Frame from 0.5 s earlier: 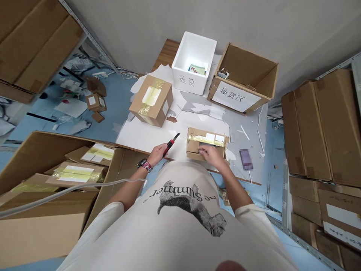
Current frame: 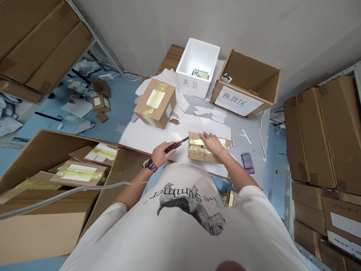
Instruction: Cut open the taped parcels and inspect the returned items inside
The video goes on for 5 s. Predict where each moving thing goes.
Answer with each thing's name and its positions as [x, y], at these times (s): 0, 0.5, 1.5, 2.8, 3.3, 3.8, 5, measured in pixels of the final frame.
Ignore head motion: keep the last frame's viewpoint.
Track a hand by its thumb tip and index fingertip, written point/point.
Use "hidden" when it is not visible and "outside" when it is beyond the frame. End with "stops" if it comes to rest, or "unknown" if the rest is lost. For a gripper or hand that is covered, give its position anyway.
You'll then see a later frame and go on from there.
small flat cardboard parcel with yellow tape: [208, 148] [207, 147] [207, 146] [207, 146] [209, 147] [205, 147] [206, 139]
red and black utility knife: [175, 145] [179, 149] [175, 144] [178, 141] [183, 138] [165, 137] [166, 139]
left hand: [175, 149]/[176, 143] [181, 151]/[182, 145] [177, 146]/[179, 141] [178, 142]/[181, 137] [184, 140]/[187, 136] [163, 140]/[164, 136] [192, 143]/[191, 131]
right hand: [204, 144]/[199, 133] [205, 144]/[200, 136] [206, 143]/[201, 137] [198, 141]/[194, 137] [198, 142]/[192, 140] [211, 142]/[210, 138] [222, 146]/[223, 142]

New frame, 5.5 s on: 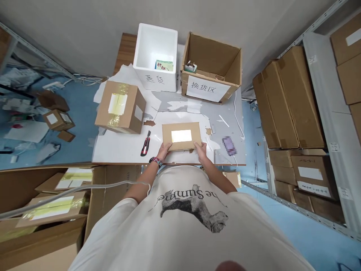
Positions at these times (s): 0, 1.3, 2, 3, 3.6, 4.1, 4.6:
red and black utility knife: [146, 144] [149, 140] [183, 127] [181, 131] [199, 138] [203, 139] [208, 142]
left hand: [172, 141]/[169, 141] [151, 142]/[149, 141] [164, 137]/[159, 125] [166, 137]/[163, 132] [166, 137]/[162, 126] [178, 138]/[177, 125] [178, 139]/[176, 125]
right hand: [195, 142]/[199, 143] [194, 136]/[202, 129] [182, 130]/[181, 126] [184, 135]/[181, 133] [203, 141]/[201, 139] [210, 141]/[206, 140] [214, 146]/[211, 144]

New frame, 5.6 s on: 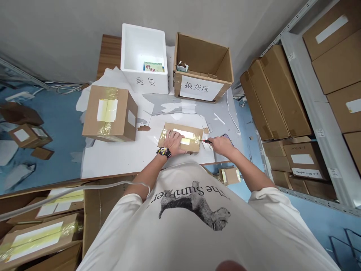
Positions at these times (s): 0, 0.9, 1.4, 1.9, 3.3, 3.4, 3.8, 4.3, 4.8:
small flat cardboard parcel with yellow tape: [181, 138] [178, 136] [177, 135] stops
red and black utility knife: [208, 142] [202, 135] [200, 132] [198, 132] [204, 139] [204, 137] stops
left hand: [186, 151]/[185, 139] [169, 141]/[174, 140] unknown

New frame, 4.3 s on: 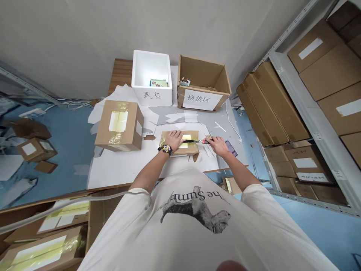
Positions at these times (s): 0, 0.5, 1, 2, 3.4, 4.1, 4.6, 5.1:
red and black utility knife: [206, 142] [205, 143] [205, 143] [206, 145] [210, 149] [209, 149] [207, 147] [208, 145]
left hand: [184, 140]/[184, 133] [187, 141]/[188, 132] [189, 140]/[194, 134] [194, 155]/[191, 146] [194, 154]/[194, 145] [193, 156]/[193, 145] [191, 155]/[193, 145] [190, 157]/[193, 147]
right hand: [208, 144]/[205, 139] [207, 146]/[205, 140] [207, 146]/[205, 140] [209, 145]/[206, 149] [211, 147]/[215, 152] [206, 146]/[210, 151] [205, 145]/[208, 148] [201, 144]/[208, 146]

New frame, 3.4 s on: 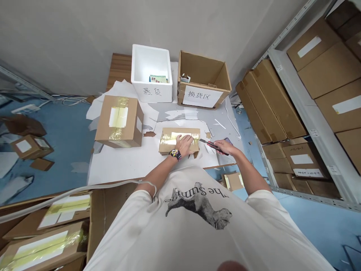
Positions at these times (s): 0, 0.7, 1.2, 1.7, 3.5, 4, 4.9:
red and black utility knife: [212, 145] [211, 145] [210, 143] [212, 141] hidden [158, 140] [152, 144]
left hand: [195, 150]/[195, 142] [194, 152]/[194, 142] [192, 151]/[194, 141] [191, 153]/[195, 143] [196, 138]/[194, 135] [158, 142]/[159, 143] [156, 146]/[159, 148]
right hand: [212, 143]/[216, 148] [207, 142]/[211, 147] [206, 141]/[210, 144] [203, 140]/[209, 142] unknown

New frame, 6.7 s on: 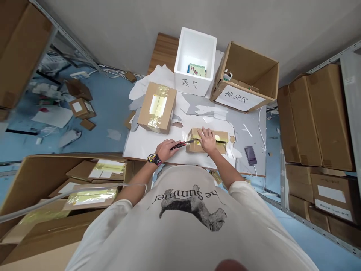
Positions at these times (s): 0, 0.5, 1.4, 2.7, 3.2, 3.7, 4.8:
small flat cardboard parcel with yellow tape: [207, 141] [208, 142] [208, 143] [205, 140] [203, 140] [203, 137] [211, 121]
red and black utility knife: [178, 145] [182, 137] [175, 144] stops
small green and white product box: hidden hidden hidden [213, 140] [213, 140] [209, 137] [216, 152]
left hand: [179, 149]/[181, 142] [179, 141]/[180, 135] [198, 146]/[201, 146] [193, 142]/[193, 138] [188, 151]/[194, 137] [191, 148]/[191, 131] [201, 155]/[201, 144]
right hand: [198, 139]/[197, 130] [199, 139]/[197, 131] [211, 150]/[212, 143] [211, 144]/[211, 129] [206, 144]/[204, 137] [207, 140]/[206, 133] [213, 150]/[208, 148]

